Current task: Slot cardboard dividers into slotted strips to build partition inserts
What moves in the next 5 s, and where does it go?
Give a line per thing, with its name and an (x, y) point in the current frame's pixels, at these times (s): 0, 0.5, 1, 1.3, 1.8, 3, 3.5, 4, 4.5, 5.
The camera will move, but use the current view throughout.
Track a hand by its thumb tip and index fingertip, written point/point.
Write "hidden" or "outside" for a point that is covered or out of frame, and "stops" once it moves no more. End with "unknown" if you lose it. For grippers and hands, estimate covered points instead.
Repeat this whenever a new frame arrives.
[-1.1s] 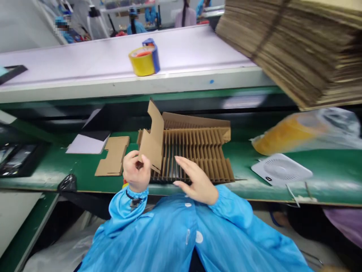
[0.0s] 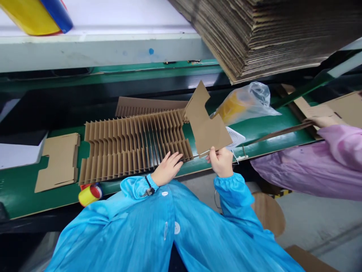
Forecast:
notched brown cardboard divider: (205, 125) (205, 124) (198, 126) (196, 127) (195, 128) (190, 130) (190, 127) (190, 127) (190, 129) (189, 132)
right hand: (211, 147)/(211, 157) (211, 148)/(209, 159) (205, 148)/(204, 156) (203, 151)/(203, 159) (203, 153)/(203, 160) (200, 144)/(202, 146) (200, 142)/(201, 144) (200, 141)/(201, 144) (198, 142)/(200, 144) (191, 135)/(191, 124)

